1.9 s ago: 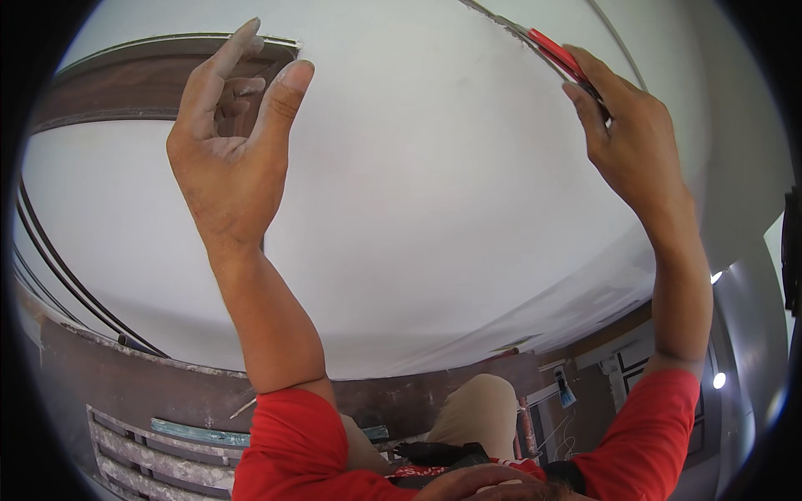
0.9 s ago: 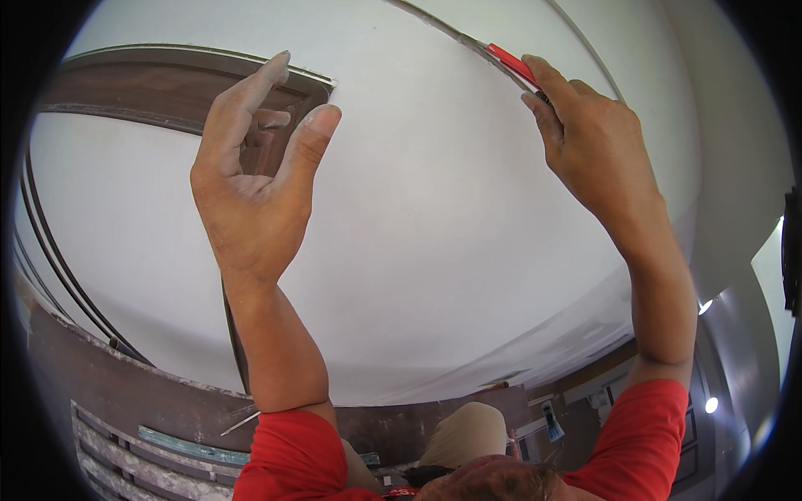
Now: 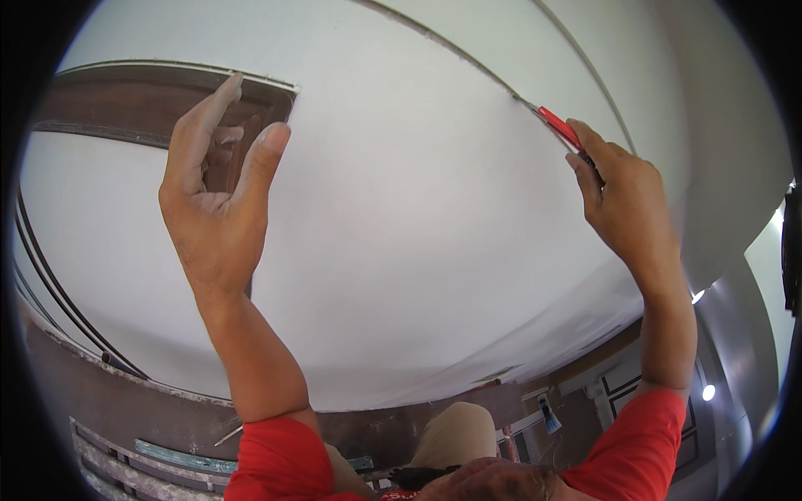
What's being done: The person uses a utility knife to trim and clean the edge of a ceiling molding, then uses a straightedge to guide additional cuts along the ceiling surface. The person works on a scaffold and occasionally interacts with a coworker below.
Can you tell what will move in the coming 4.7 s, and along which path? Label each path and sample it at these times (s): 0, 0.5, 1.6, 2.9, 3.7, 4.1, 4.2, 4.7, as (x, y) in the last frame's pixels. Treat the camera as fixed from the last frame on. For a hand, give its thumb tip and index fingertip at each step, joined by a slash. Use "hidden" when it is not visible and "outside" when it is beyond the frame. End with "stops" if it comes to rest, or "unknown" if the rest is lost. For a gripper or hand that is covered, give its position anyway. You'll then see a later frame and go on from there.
red utility knife: (561, 128) (530, 91) (514, 93) (551, 127) (587, 158) (555, 122) (554, 127) (551, 130)
left hand: (287, 130)/(246, 88) (244, 123)/(211, 90) (92, 211)/(84, 180) (115, 185)/(105, 157) (96, 196)/(87, 161) (111, 193)/(100, 154) (113, 190)/(105, 154) (107, 195)/(98, 155)
right hand: (572, 154)/(575, 125) (547, 131)/(548, 88) (528, 125)/(528, 87) (561, 156)/(562, 125) (594, 186)/(597, 156) (565, 156)/(569, 122) (564, 158)/(568, 125) (562, 158)/(567, 129)

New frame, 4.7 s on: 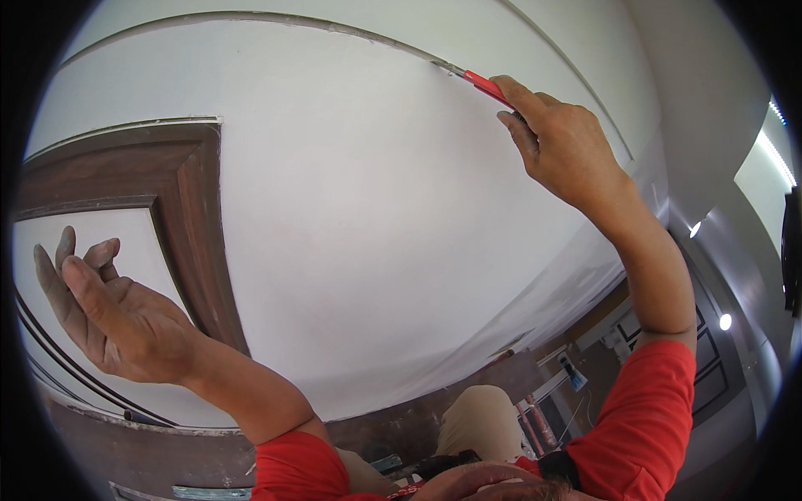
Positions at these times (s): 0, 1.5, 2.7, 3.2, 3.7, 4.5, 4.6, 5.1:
red utility knife: (489, 89) (520, 105) (516, 97) (485, 83) (516, 102) (550, 125) (538, 117) (502, 89)
left hand: (74, 274)/(59, 240) (61, 302)/(59, 255) (57, 326)/(100, 275) (62, 320)/(58, 260) (59, 318)/(60, 257) (58, 316)/(70, 258) (64, 316)/(75, 259) (60, 322)/(78, 268)
right hand: (507, 115)/(505, 84) (533, 130)/(530, 102) (531, 128)/(527, 91) (504, 110)/(501, 79) (534, 126)/(530, 98) (564, 146)/(560, 120) (552, 141)/(548, 112) (523, 112)/(517, 86)

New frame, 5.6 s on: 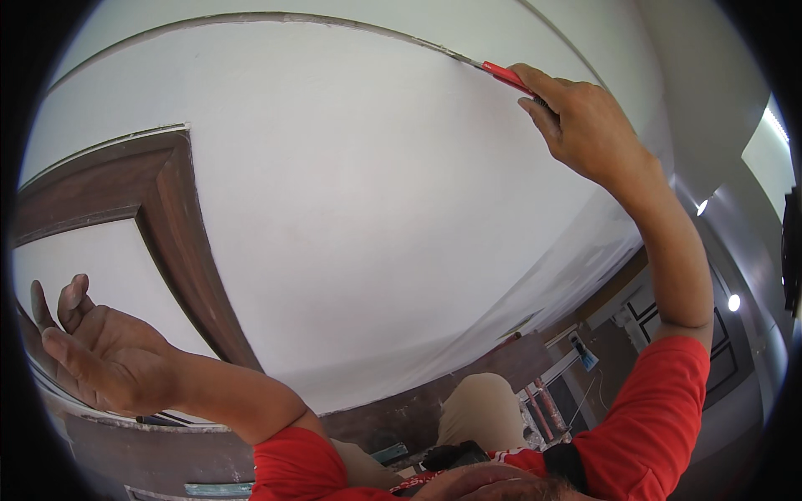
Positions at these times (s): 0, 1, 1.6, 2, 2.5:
red utility knife: (506, 76) (532, 98) (500, 77) (531, 96) (525, 92)
left hand: (59, 341)/(56, 295) (54, 356)/(66, 306) (54, 362)/(48, 311) (52, 354)/(50, 303) (52, 362)/(55, 308)
right hand: (526, 102)/(520, 74) (552, 122)/(547, 89) (518, 103)/(513, 74) (548, 118)/(543, 93) (542, 119)/(537, 85)

